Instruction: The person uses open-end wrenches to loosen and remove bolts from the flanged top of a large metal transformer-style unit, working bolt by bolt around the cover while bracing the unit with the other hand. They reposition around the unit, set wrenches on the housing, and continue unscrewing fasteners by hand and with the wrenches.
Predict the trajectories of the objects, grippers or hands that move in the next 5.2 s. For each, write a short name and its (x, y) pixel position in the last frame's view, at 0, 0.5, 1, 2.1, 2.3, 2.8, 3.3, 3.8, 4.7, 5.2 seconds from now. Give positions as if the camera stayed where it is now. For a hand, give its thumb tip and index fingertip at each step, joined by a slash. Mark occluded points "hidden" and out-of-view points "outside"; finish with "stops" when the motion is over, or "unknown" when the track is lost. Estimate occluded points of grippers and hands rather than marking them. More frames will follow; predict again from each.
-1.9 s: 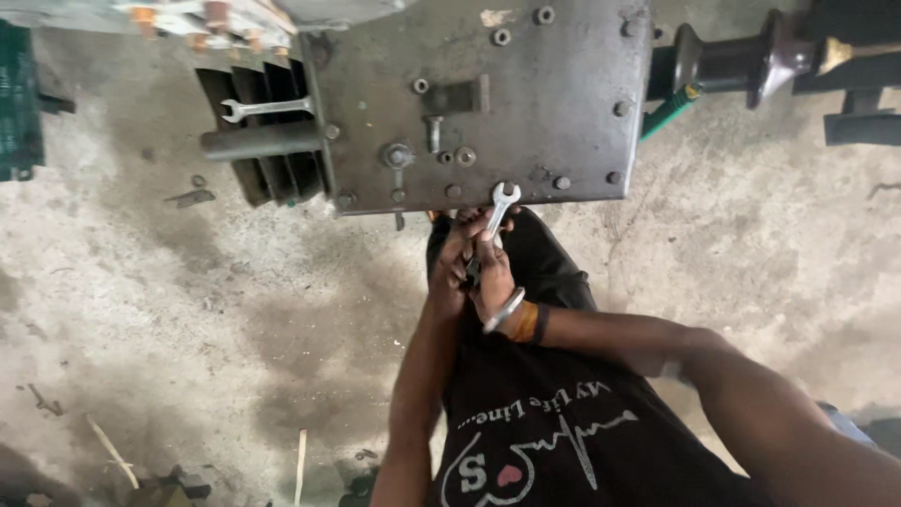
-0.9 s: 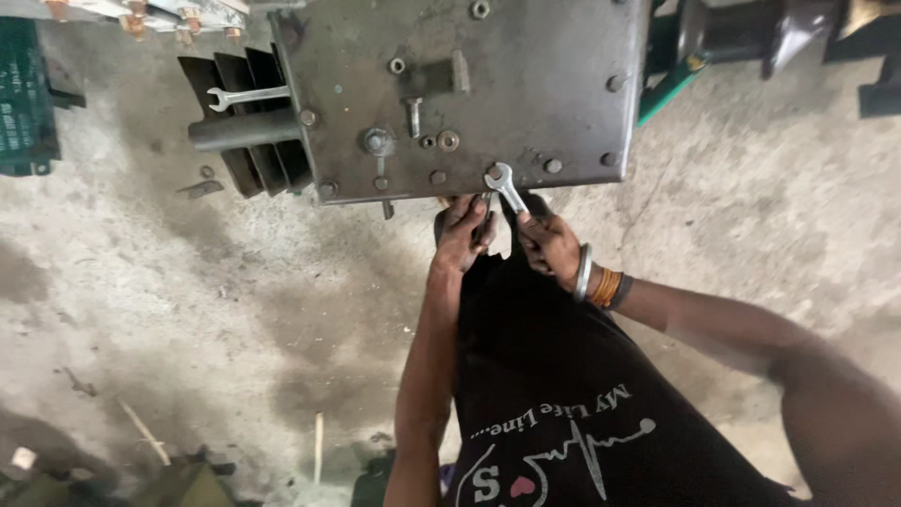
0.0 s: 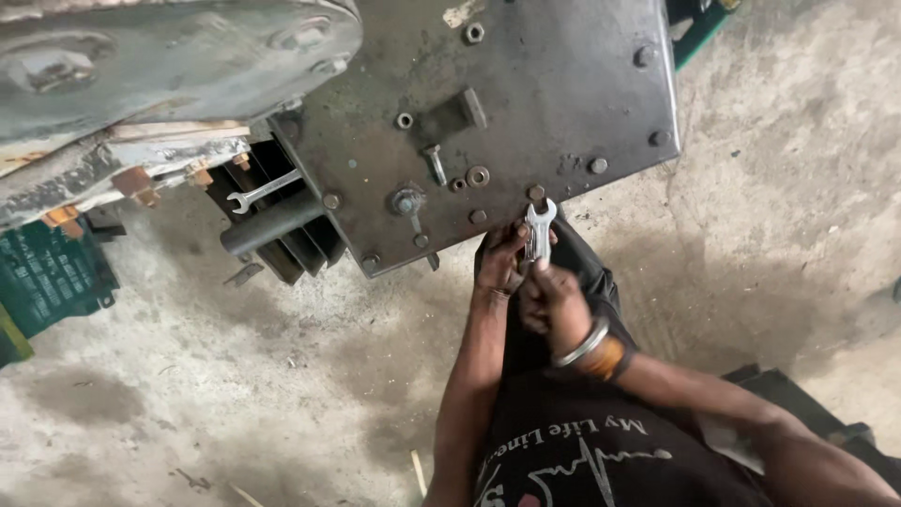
large silver open-end wrench: (542, 251) (565, 226) (540, 245) (556, 248) (560, 256) (524, 266) (680, 146) (567, 124) stops
smaller silver open-end wrench: (527, 253) (532, 242) hidden (529, 269) (533, 276) (544, 247) (557, 215) (544, 231) (495, 250) outside
hex-head cover bolt: (536, 193) (538, 189) (542, 203) (533, 211) (538, 215) (536, 189) stops
left hand: (525, 225)/(531, 212) (527, 226)/(534, 209) (528, 242)/(539, 238) (521, 251)/(528, 254) (526, 262)/(526, 261) (500, 231)/(506, 223) (555, 179)/(562, 174) (539, 188)/(544, 189) (503, 242)/(497, 228) (501, 27)/outside
right hand: (541, 256)/(542, 287) (567, 230)/(579, 262) (541, 245)/(534, 272) (563, 249)/(577, 287) (561, 258)/(568, 293) (521, 266)/(521, 299) (672, 155)/(674, 152) (624, 58)/(618, 45) (622, 37)/(585, 40) (631, 51)/(605, 49)

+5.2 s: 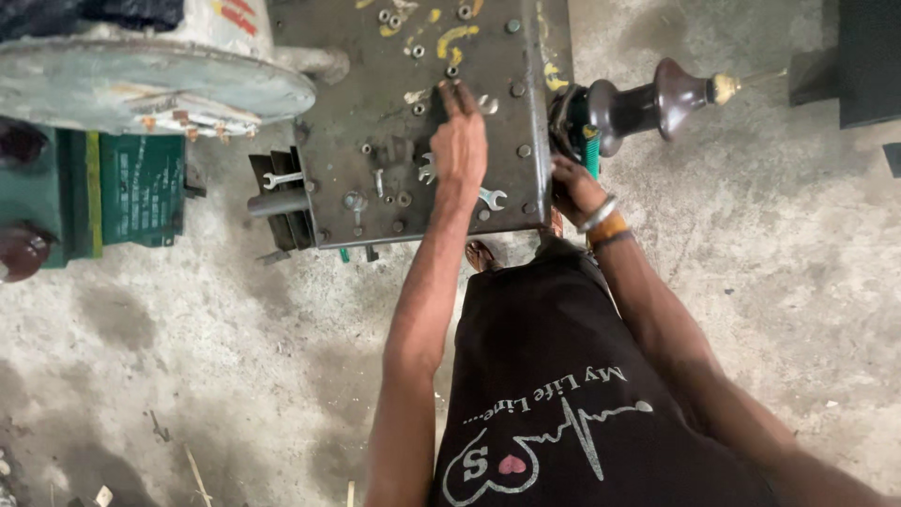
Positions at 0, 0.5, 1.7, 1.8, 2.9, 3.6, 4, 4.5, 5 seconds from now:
smaller silver open-end wrench: (467, 104) (456, 69) (397, 235) (352, 234) (335, 226) (313, 228) (318, 230) (338, 228) (344, 222)
left hand: (462, 122)/(453, 78) (465, 38)/outside (405, 240)/(407, 219) (380, 228)/(375, 195) (348, 219)/(334, 211) (324, 211)/(314, 209) (330, 212)/(317, 214) (350, 218)/(337, 214) (352, 203)/(343, 206)
right hand: (543, 160)/(530, 154) (628, 221)/(613, 218) (506, 294)/(516, 283) (529, 299)/(534, 290) (588, 329)/(578, 328) (560, 321)/(558, 299) (562, 313)/(557, 299) (559, 308)/(550, 295) (585, 352)/(576, 337)

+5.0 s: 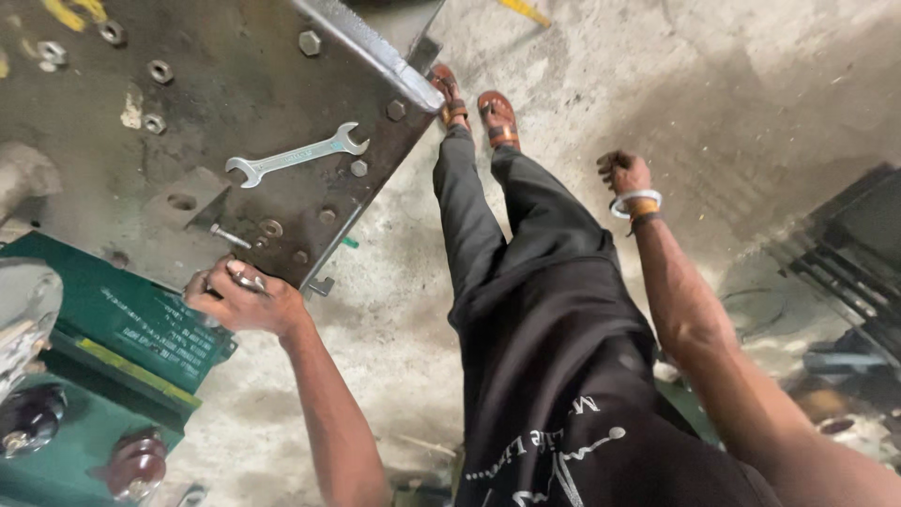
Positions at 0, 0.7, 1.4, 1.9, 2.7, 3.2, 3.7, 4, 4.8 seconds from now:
smaller silver open-end wrench: (248, 282) (243, 274) (243, 267) (243, 265) (249, 282) (250, 281) (253, 277) (252, 277) (262, 264)
left hand: (229, 262)/(233, 265) (231, 257)/(231, 262) (229, 248)/(230, 250) (230, 243)/(232, 244) (236, 242)/(236, 241) (243, 238)/(239, 236) (245, 231)/(239, 233) (246, 231)/(240, 235) (273, 226)/(244, 226)
right hand: (609, 156)/(587, 149) (603, 180)/(582, 173) (589, 165)/(571, 161) (382, 120)/(380, 113) (359, 116)/(350, 122) (348, 120)/(329, 112) (356, 130)/(339, 120) (347, 121)/(328, 127) (341, 124)/(348, 146)

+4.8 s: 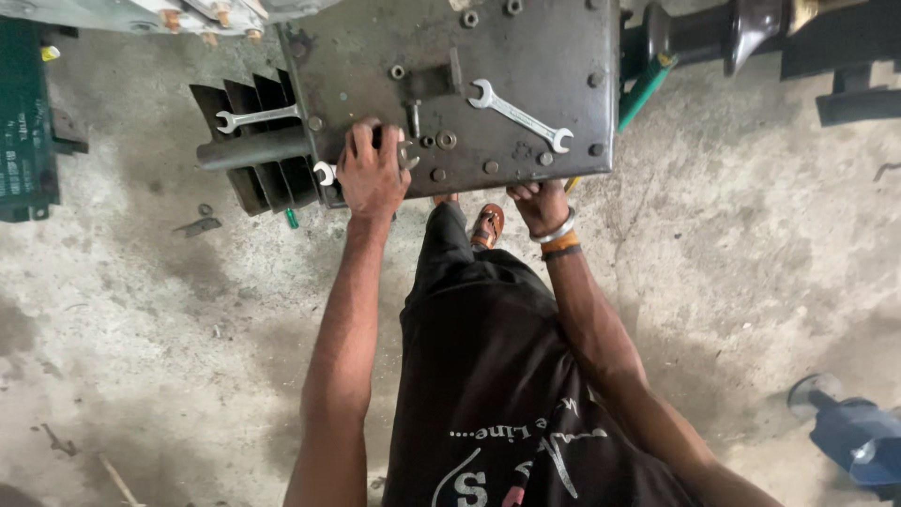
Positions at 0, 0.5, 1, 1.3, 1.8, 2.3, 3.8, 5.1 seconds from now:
smaller silver open-end wrench: (366, 166) (369, 168) (433, 223) (442, 239) (464, 210) (459, 213) (409, 228) (412, 228)
left hand: (399, 150)/(395, 132) (404, 146)/(399, 128) (450, 224)/(440, 203) (454, 213)/(458, 195) (472, 207)/(469, 196) (467, 213)/(467, 203) (427, 224)/(433, 164) (430, 216)/(430, 166)
right hand: (542, 140)/(529, 154) (546, 127)/(529, 151) (544, 130)/(520, 148) (540, 131)/(522, 148) (534, 134)/(519, 137) stops

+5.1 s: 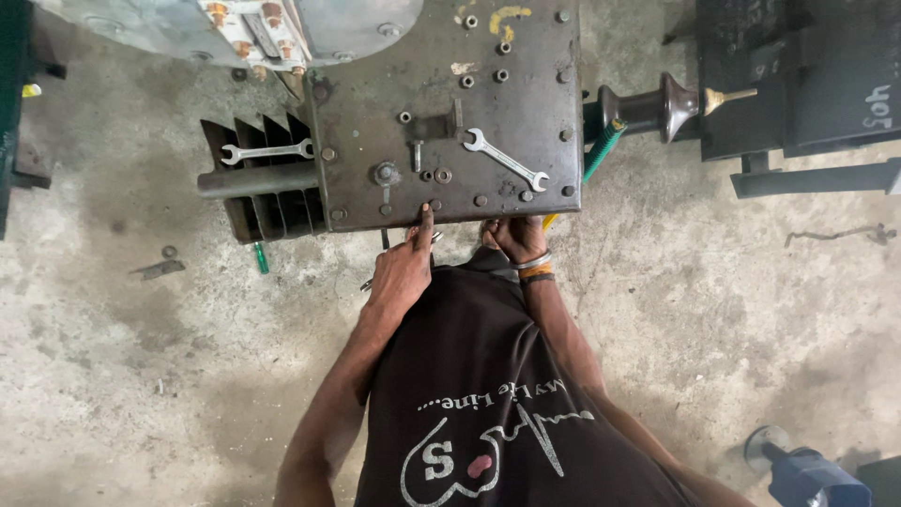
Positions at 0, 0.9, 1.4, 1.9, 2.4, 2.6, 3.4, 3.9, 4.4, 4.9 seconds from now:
large silver open-end wrench: (505, 159) (505, 159) (505, 159) (505, 159) (505, 159) (505, 159) (505, 159) (505, 159) (504, 152) (577, 177)
smaller silver open-end wrench: (403, 261) (407, 264) (407, 266) (409, 265) (437, 254) (455, 259) (464, 274) (494, 254) (502, 243) (504, 238)
left hand: (420, 250)/(423, 205) (425, 253)/(422, 205) (434, 250)/(422, 207) (436, 250)/(423, 208) (443, 265)/(449, 242) (460, 260)/(468, 243) (472, 255)/(477, 241) (502, 223)/(506, 214) (514, 213)/(513, 213) (510, 210)/(519, 206)
right hand: (527, 191)/(504, 182) (526, 182)/(500, 184) (527, 186)/(499, 178) (525, 181)/(501, 178) (527, 188)/(504, 185) (525, 186)/(506, 188) (523, 189)/(509, 190) (545, 214)/(544, 208) (511, 174)/(518, 139) (590, 170)/(586, 166)

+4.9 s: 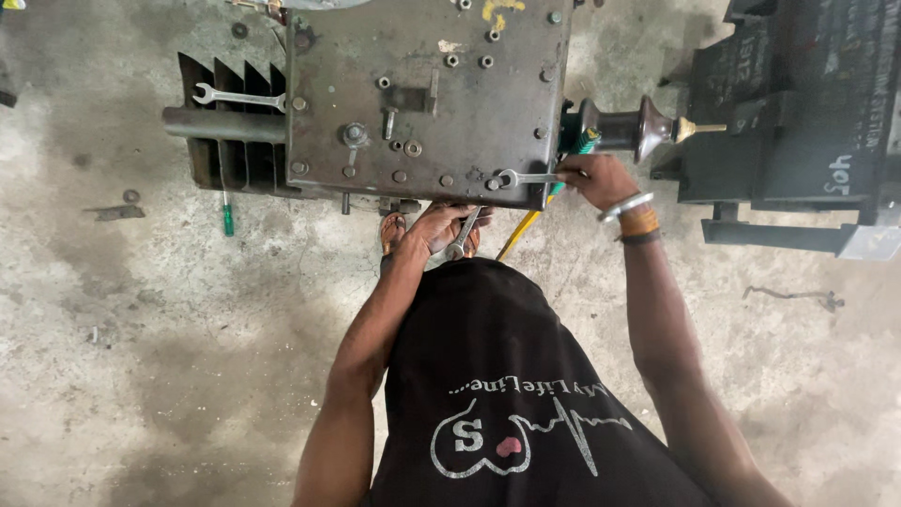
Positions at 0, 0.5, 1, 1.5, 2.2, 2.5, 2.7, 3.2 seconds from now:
large silver open-end wrench: (542, 177) (528, 180) (480, 219) (488, 143) (530, 190) (529, 198) (527, 199) (496, 229)
smaller silver open-end wrench: (466, 228) (463, 234) (457, 245) (479, 235) (478, 235) (477, 236) (475, 241) (473, 243)
left hand: (476, 202)/(486, 199) (476, 207)/(478, 211) (485, 216)/(492, 200) (498, 202)/(496, 201) (484, 190)/(488, 196) (479, 186)/(489, 196) (481, 187)/(486, 196) (466, 192)/(485, 216)
right hand: (557, 175)/(555, 171) (535, 174)/(548, 169) (465, 249)/(453, 238) (474, 109)/(488, 78) (535, 191)/(546, 185) (531, 198)/(559, 190) (526, 205)/(548, 203) (497, 238)/(505, 254)

